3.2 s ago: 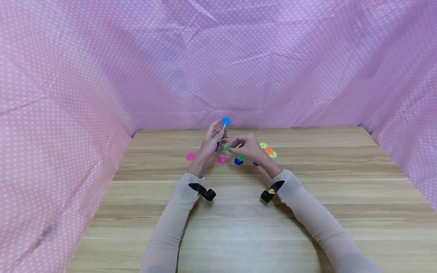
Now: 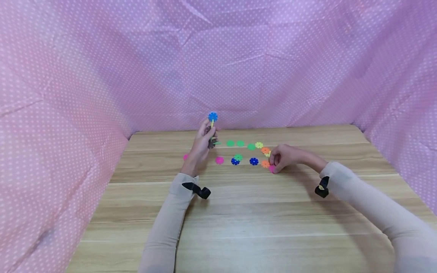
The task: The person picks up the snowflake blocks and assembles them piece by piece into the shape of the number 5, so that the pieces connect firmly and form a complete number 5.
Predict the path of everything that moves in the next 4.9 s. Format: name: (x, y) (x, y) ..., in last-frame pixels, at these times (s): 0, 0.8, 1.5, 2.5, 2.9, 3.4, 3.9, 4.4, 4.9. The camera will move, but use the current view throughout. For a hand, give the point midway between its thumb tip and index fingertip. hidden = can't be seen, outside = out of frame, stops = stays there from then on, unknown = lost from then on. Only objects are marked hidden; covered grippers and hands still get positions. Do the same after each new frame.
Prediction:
snowflake block assembly with light blue tip: (212, 130) (213, 130) (213, 129) (213, 129) (213, 130) (214, 129) (218, 122) stops
pink snowflake block: (273, 168) (257, 152) (231, 140) (224, 143) (224, 144) (227, 141) (230, 136) stops
left hand: (212, 123) (212, 122) (210, 123) (210, 122) (211, 123) (216, 129) (218, 129) stops
right hand: (273, 170) (257, 151) (230, 139) (222, 142) (222, 142) (226, 140) (229, 135) stops

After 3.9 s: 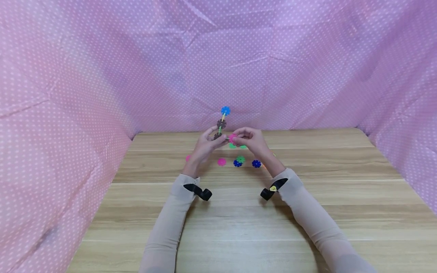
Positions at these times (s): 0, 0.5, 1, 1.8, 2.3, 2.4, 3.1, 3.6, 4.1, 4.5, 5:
left hand: (221, 131) (222, 130) (223, 131) (224, 132) (223, 131) (223, 132) (228, 135) (227, 138) stops
right hand: (232, 137) (232, 136) (232, 137) (232, 138) (232, 138) (232, 138) (232, 138) (238, 136) (259, 155) (264, 165) (264, 166)

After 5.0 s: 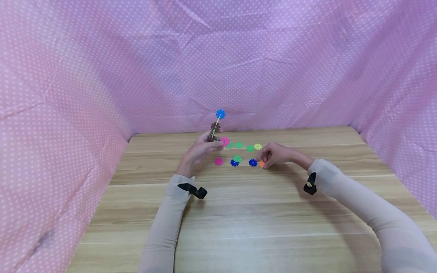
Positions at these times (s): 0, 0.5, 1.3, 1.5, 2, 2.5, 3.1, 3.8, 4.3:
orange snowflake block: (262, 164) (263, 164) (253, 151) (246, 143) (232, 138) (230, 138) (230, 139) stops
right hand: (260, 165) (262, 165) (252, 151) (246, 143) (233, 138) (232, 139) stops

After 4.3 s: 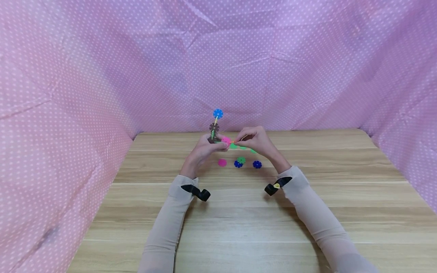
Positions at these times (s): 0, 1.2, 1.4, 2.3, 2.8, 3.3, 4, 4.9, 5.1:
snowflake block assembly with light blue tip: (214, 127) (218, 122) (220, 122) (218, 121) (217, 121) (218, 122) (221, 119) (217, 113) (217, 113)
green snowflake block: hidden (219, 137) (220, 137) (218, 136) (217, 135) (217, 136) (218, 134) (214, 128) (213, 129)
pink snowflake block: (226, 141) (225, 138) (226, 139) (225, 138) (224, 138) (225, 138) (225, 137) (220, 131) (220, 132)
orange snowflake block: (232, 143) (232, 142) (232, 143) (231, 142) (230, 142) (230, 143) (229, 142) (225, 136) (225, 136)
dark blue snowflake block: (257, 164) (257, 164) (257, 164) (257, 164) (256, 165) (257, 165) (250, 150) (234, 138) (233, 140)
left hand: (225, 143) (224, 139) (224, 140) (222, 139) (221, 140) (222, 141) (222, 137) (216, 133) (215, 132)
right hand: (234, 143) (233, 144) (234, 145) (258, 163) (255, 165) (256, 166) (249, 149) (235, 138) (233, 139)

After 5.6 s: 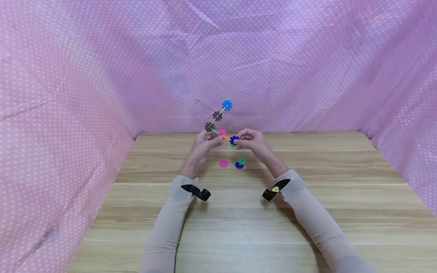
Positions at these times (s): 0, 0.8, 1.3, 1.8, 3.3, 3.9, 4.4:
snowflake block assembly with light blue tip: (217, 116) (213, 118) (214, 118) (218, 115) (230, 118) (234, 122) (236, 124)
dark blue snowflake block: (234, 140) (234, 140) (234, 140) (231, 141) (225, 145) stops
right hand: (235, 140) (235, 139) (234, 139) (233, 140) (235, 149) (240, 160) (241, 162)

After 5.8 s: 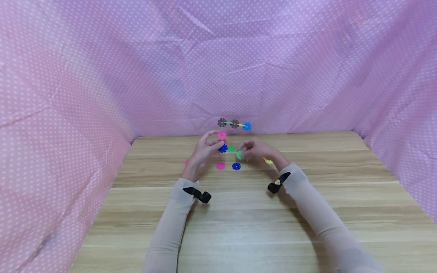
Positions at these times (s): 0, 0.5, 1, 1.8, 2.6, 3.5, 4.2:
green snowflake block: (240, 155) (237, 146) stops
right hand: (238, 155) (236, 146) stops

